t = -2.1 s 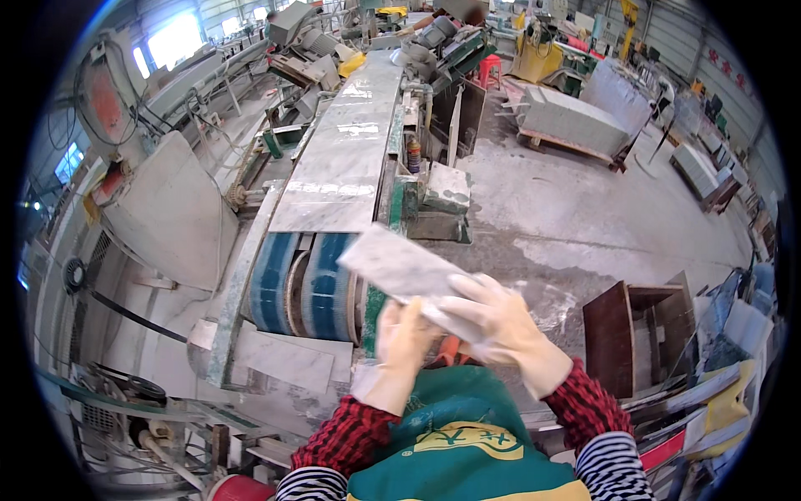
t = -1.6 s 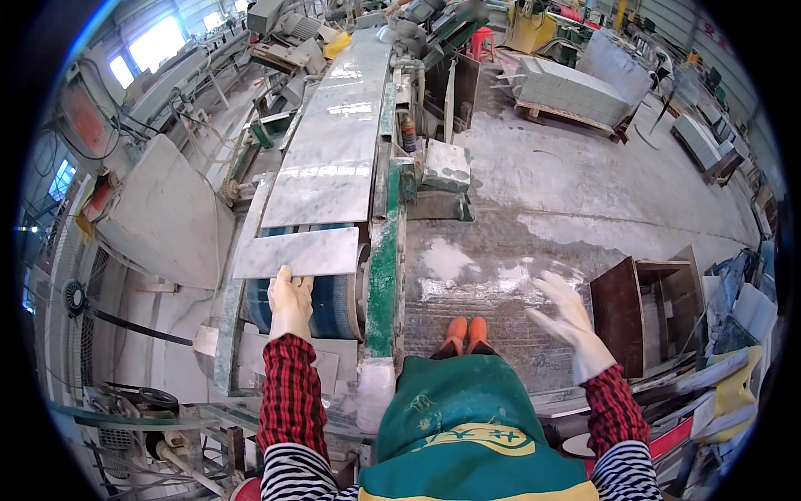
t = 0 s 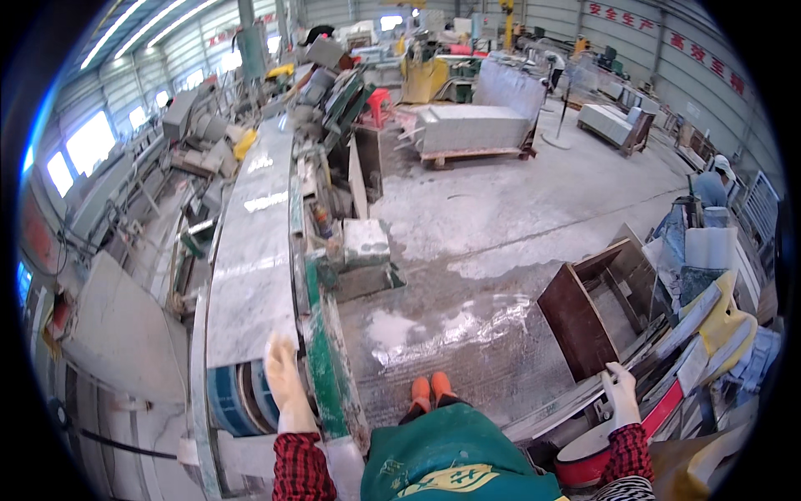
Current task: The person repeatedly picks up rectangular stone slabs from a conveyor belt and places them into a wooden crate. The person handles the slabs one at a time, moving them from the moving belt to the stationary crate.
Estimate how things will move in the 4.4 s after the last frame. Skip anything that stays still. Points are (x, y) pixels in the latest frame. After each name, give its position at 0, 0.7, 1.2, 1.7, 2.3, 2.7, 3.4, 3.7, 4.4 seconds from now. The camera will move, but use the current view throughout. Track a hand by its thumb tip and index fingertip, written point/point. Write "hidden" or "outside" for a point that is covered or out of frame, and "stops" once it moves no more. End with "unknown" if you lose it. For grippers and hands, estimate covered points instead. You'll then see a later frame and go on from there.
left hand: (282, 351)/(274, 338) (338, 379)/(337, 360) (342, 377)/(341, 359) (343, 376)/(343, 360) stops
right hand: (606, 374)/(609, 365) (660, 393)/(671, 386) (658, 397)/(670, 390) (656, 399)/(668, 392) (654, 402)/(665, 395) (652, 404)/(664, 397) (645, 409)/(659, 403) (644, 412)/(658, 406) (637, 417)/(655, 409)

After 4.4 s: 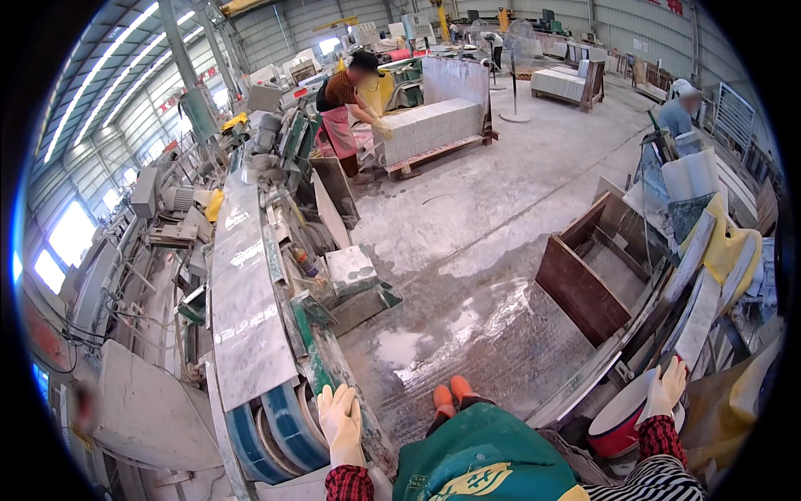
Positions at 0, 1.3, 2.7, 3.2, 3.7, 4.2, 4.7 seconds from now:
white marble slab: (695, 328) (695, 325) (350, 377) (256, 415) (263, 397) (260, 399) (258, 392)
left hand: (352, 402)/(353, 393) (353, 402)/(354, 394) (360, 397)/(361, 381) (257, 428)/(256, 424) (261, 406)/(261, 403) (260, 401)/(272, 412) (249, 427)/(256, 432)
right hand: (662, 371)/(678, 357) (675, 347)/(689, 345) (425, 396)/(382, 372) (414, 369)/(398, 337) (563, 339)/(563, 318) (555, 349)/(554, 330) (572, 350)/(572, 332)

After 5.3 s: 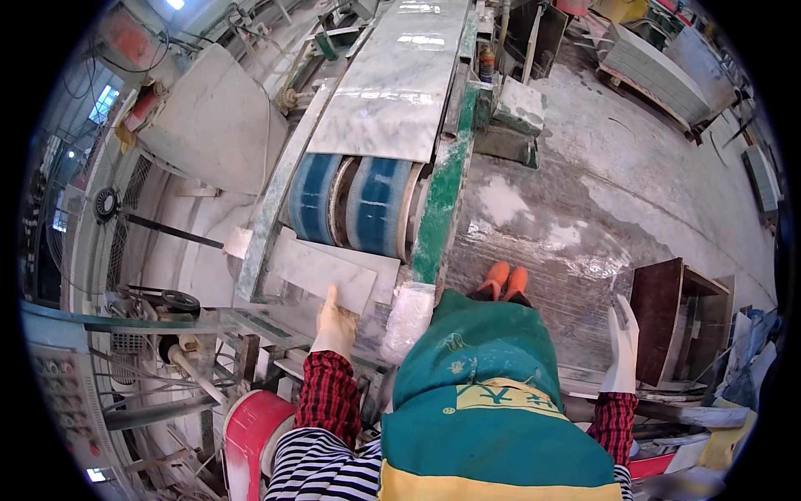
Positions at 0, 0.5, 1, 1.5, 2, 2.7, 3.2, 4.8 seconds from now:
white marble slab: (323, 274) (321, 283) (321, 285) (312, 295) (319, 233) (357, 170) (364, 164) hidden
left hand: (332, 286)/(338, 286) (337, 295)/(337, 293) (332, 306)/(343, 305) (314, 317)/(324, 311) (327, 274)/(333, 257) (342, 177)/(338, 170) (349, 166)/(348, 162) (429, 190)/(428, 161)
right hand: (612, 313)/(619, 299) (477, 277)/(476, 264) (380, 310)/(371, 291) (382, 303)/(374, 292) (366, 260)/(355, 253) (615, 284)/(616, 282) (656, 381)/(646, 393) (659, 449)/(659, 467)

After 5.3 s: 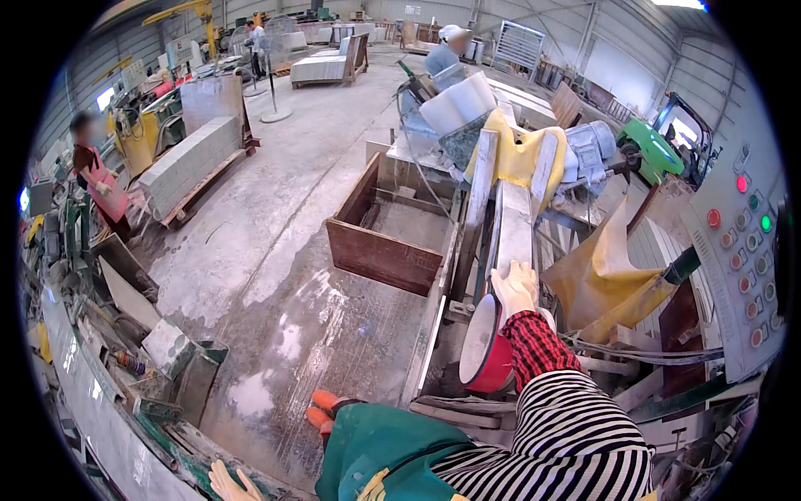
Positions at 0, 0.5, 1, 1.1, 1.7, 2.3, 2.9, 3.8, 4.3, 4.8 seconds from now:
white marble slab: (514, 248) (518, 261) (503, 237) (461, 229) outside outside outside outside stops
left hand: (238, 470)/(219, 463) (242, 477)/(224, 468) (225, 475)/(218, 464) (223, 464)/(217, 452) outside outside outside (222, 491)/(211, 484) (249, 478)/(239, 472) (246, 487)/(235, 477)
right hand: (494, 273)/(515, 264) (497, 295)/(532, 275) (497, 269)/(503, 251) (465, 278)/(477, 244) outside (322, 347)/(308, 330) (370, 328)/(364, 313) (500, 236)/(502, 237) (503, 247)/(507, 251) (500, 256)/(505, 267)

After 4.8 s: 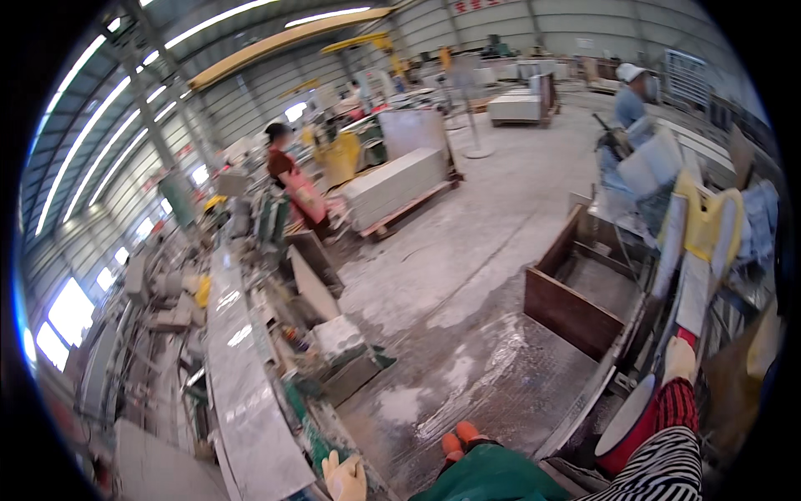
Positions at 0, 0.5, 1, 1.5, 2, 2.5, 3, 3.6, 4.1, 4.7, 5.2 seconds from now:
white marble slab: (692, 298) (692, 298) (692, 298) (692, 298) (692, 298) (692, 298) (692, 298) (692, 298) (692, 298) (692, 298) (671, 358)
left hand: (353, 472)/(349, 460) (358, 467)/(354, 462) (358, 467)/(354, 462) (349, 467)/(328, 456) (352, 468)/(329, 454) (350, 467)/(330, 456) (350, 469)/(333, 454) (347, 468)/(331, 454) (351, 468)/(349, 457) (353, 468)/(330, 457) (354, 465)/(331, 457)
right hand: (673, 336)/(674, 347) (674, 341)/(676, 354) (672, 345)/(674, 358) (671, 348)/(672, 361) (671, 354)/(672, 367) (668, 358)/(669, 373) (669, 356)/(673, 368) (675, 337)/(687, 326) (678, 338)/(687, 330) (669, 348)/(686, 337) (664, 367)/(683, 348)

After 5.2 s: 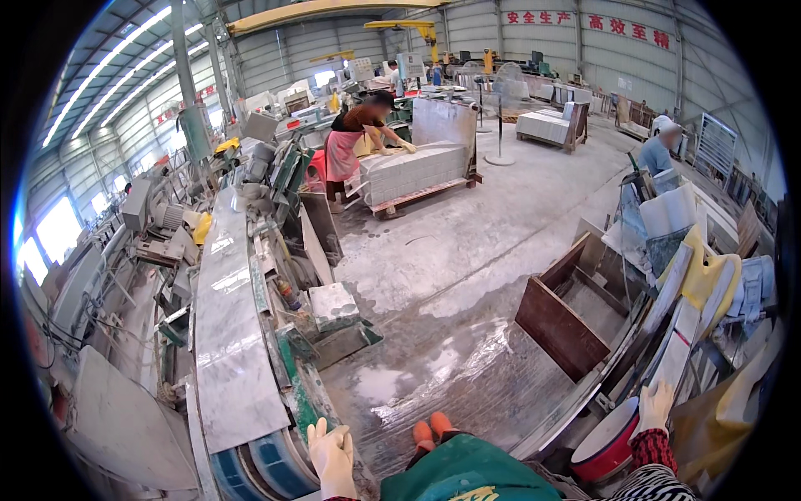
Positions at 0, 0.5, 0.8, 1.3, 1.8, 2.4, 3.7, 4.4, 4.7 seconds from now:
white marble slab: (670, 368) (663, 375) (650, 346) (321, 429) (254, 458) (253, 447) (256, 440) stops
left hand: (342, 435)/(315, 423) (344, 436)/(321, 421) (347, 420)/(340, 406) (345, 428)/(346, 414) (252, 467)/(253, 464) (250, 455)/(254, 454) (233, 467)/(249, 469) (344, 428)/(345, 421) (343, 428)/(341, 421)
right hand: (647, 392)/(665, 380) (656, 394)/(673, 380) (626, 368)/(644, 346) (408, 437)/(366, 412) (426, 396)/(413, 372) (533, 377)/(533, 365) (586, 367)/(586, 360) (657, 376)/(669, 363) (657, 377)/(669, 365)

